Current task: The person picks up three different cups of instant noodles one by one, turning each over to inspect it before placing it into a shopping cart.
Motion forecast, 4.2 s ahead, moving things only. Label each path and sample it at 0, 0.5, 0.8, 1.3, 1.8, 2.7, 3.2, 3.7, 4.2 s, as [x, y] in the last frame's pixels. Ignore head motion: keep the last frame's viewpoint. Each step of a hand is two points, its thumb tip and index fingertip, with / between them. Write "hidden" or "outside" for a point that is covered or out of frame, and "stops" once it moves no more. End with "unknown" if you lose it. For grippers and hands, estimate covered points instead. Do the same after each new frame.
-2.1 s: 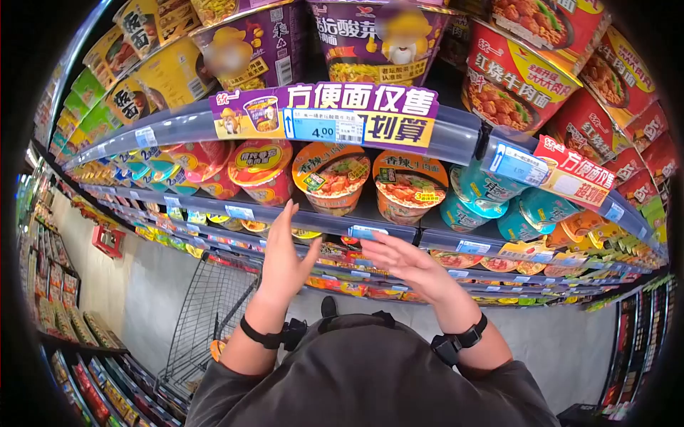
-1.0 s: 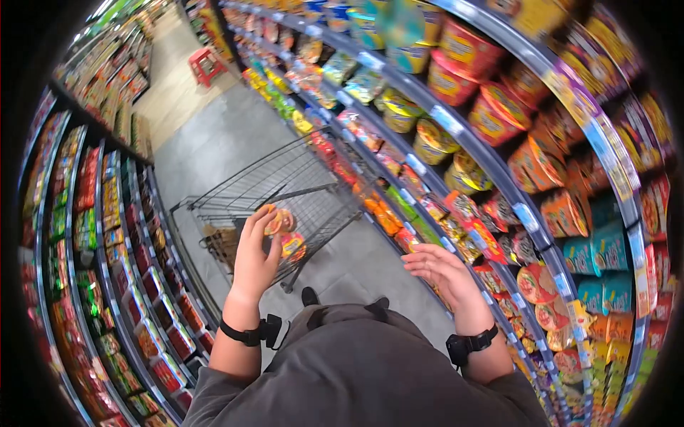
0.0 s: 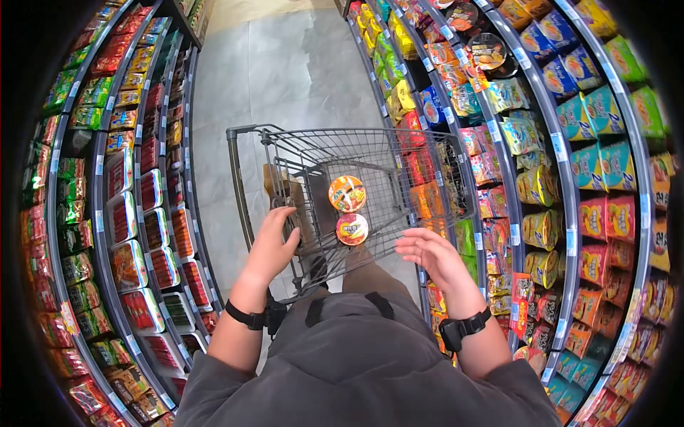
orange instant noodle cup: [346, 194] [346, 194] [348, 194] [347, 204] [363, 232] [463, 305] [523, 364] [548, 383] [579, 364]
left hand: [295, 231]/[292, 209] [338, 199]/[329, 186] [336, 198]/[329, 194] [333, 194]/[330, 193] [332, 233]/[336, 206] [448, 337]/[478, 273] [510, 381]/[544, 352] [533, 392]/[564, 373] [568, 378]/[594, 356]
right hand: [419, 240]/[406, 233] [380, 193]/[373, 192] [366, 192]/[359, 191] [367, 199]/[370, 196] [392, 224]/[380, 219] [492, 336]/[479, 316] [522, 396]/[525, 375] [535, 419]/[544, 396] unknown

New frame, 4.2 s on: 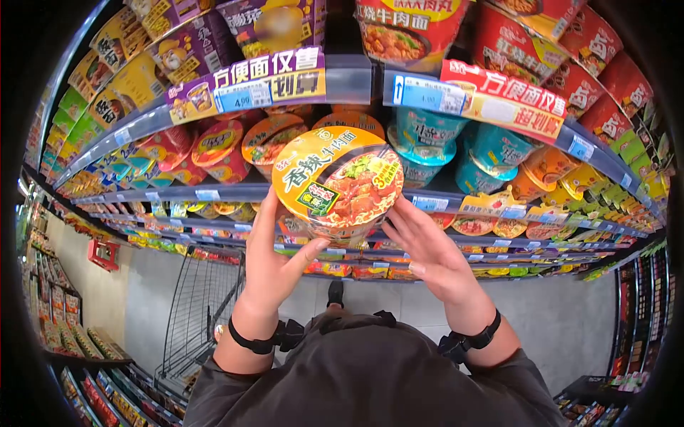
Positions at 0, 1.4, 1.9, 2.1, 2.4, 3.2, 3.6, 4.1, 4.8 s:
orange instant noodle cup: [338, 187] [340, 116] stops
left hand: [327, 240]/[280, 180] [331, 154]/[297, 107] [286, 268]/[277, 238] [253, 303]/[242, 277] [209, 343]/[193, 325] [166, 414]/[155, 407] [173, 403]/[164, 396] [196, 361]/[191, 357] [223, 341]/[221, 341]

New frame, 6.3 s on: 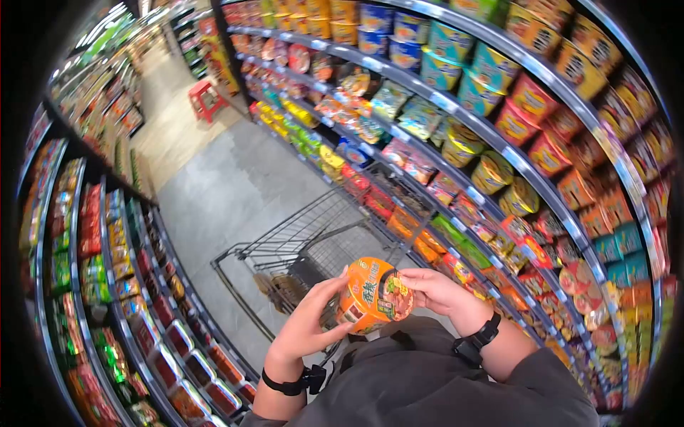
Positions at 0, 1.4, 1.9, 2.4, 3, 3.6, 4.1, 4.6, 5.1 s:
orange instant noodle cup: [375, 295] [582, 267] [603, 232] [601, 191] [594, 183] [596, 177] stops
left hand: [351, 324]/[348, 281] [575, 288]/[578, 246] [593, 259]/[584, 214] [597, 208]/[582, 165] [589, 183]/[588, 160] [590, 187]/[588, 151] [585, 232]/[588, 198] [575, 257]/[582, 223] [477, 269]/[474, 226]
right hand: [400, 278]/[385, 279] [590, 303]/[587, 274] [615, 282]/[613, 250] [615, 240]/[612, 210] [603, 222]/[604, 199] [615, 254]/[611, 233] [610, 294]/[603, 280] [599, 302]/[594, 290] [568, 293]/[558, 280]

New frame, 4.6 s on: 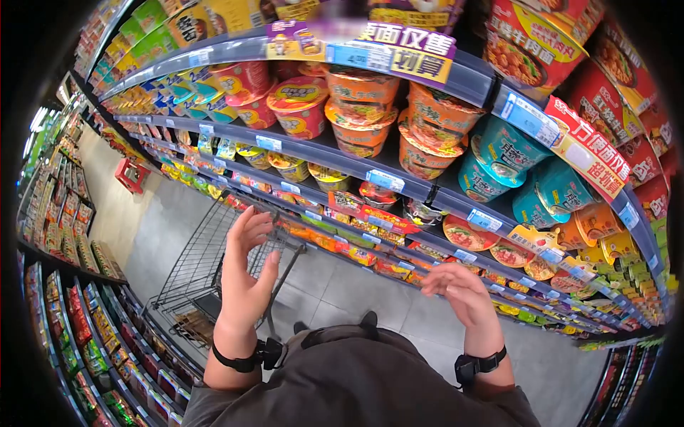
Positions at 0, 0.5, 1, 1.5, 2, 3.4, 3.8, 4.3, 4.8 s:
pink instant noodle cup: hidden [247, 304] [247, 304] [247, 304] [247, 304] [195, 291] [147, 314] [145, 333] [181, 314]
left hand: [276, 255]/[252, 208] [165, 297]/[145, 269] [132, 325]/[118, 310] [156, 323]/[147, 312] [216, 306]/[218, 305] [182, 296]/[180, 288] [144, 330]/[137, 307] [156, 345]/[139, 314] [171, 324]/[169, 281]
right hand: [451, 288]/[435, 270] [297, 304]/[286, 286] [176, 314]/[176, 302] [173, 296]/[174, 293] [220, 281]/[222, 285] [205, 284]/[207, 289] [158, 295]/[160, 303] [150, 328]/[152, 326] [222, 336]/[219, 308]

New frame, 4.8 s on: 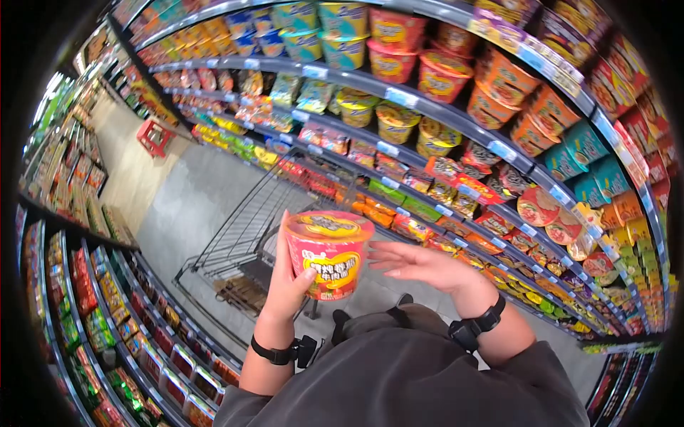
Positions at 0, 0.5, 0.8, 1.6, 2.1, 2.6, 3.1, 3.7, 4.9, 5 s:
pink instant noodle cup: [327, 253] [480, 221] [500, 208] [460, 59] [453, 47] [448, 54] [455, 52] stops
metal wire shopping cart: [267, 235] [267, 235] [267, 235] [267, 235] [267, 235] [267, 235] [267, 235] [282, 234] [298, 267] [301, 275]
left hand: [315, 266]/[290, 216] [459, 231]/[451, 194] [488, 231]/[478, 187] [457, 104]/[423, 60] [452, 74]/[423, 35] [451, 69]/[435, 39] [424, 82]/[428, 55] [307, 287]/[296, 281] [328, 329]/[323, 316] [335, 336]/[329, 321]
right hand: [392, 275]/[371, 247] [515, 256]/[495, 224] [533, 248]/[513, 217] [518, 123]/[493, 88] [493, 92]/[481, 65] [488, 93]/[473, 70] [534, 155]/[513, 135] [546, 234]/[528, 221] [515, 417]/[508, 402] [513, 420]/[506, 405]

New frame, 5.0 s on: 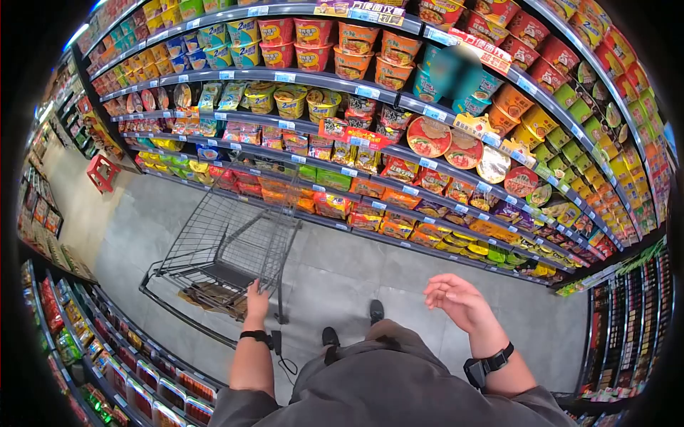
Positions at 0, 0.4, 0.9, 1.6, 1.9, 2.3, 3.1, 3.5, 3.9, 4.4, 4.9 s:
metal wire shopping cart: [230, 246] [266, 252] [312, 257] [309, 257] [303, 253] [291, 253] [294, 235] [323, 211] [340, 200] stops
left hand: [264, 291]/[257, 279] [299, 307]/[285, 295] [330, 302]/[318, 314] [325, 306]/[315, 305] [324, 292]/[313, 308] [328, 286]/[320, 301] [327, 268]/[319, 267] [356, 228]/[342, 228] [396, 181]/[385, 172] [430, 99]/[426, 79] [432, 72]/[426, 56]
right hand: [450, 294]/[431, 280] [472, 301]/[454, 289] [544, 306]/[535, 296] [559, 301]/[553, 292] [553, 285]/[547, 277] [524, 241]/[514, 233] [483, 189]/[472, 185] [504, 173]/[494, 167] [508, 154]/[494, 147] [494, 126]/[479, 104] [465, 98]/[463, 76]

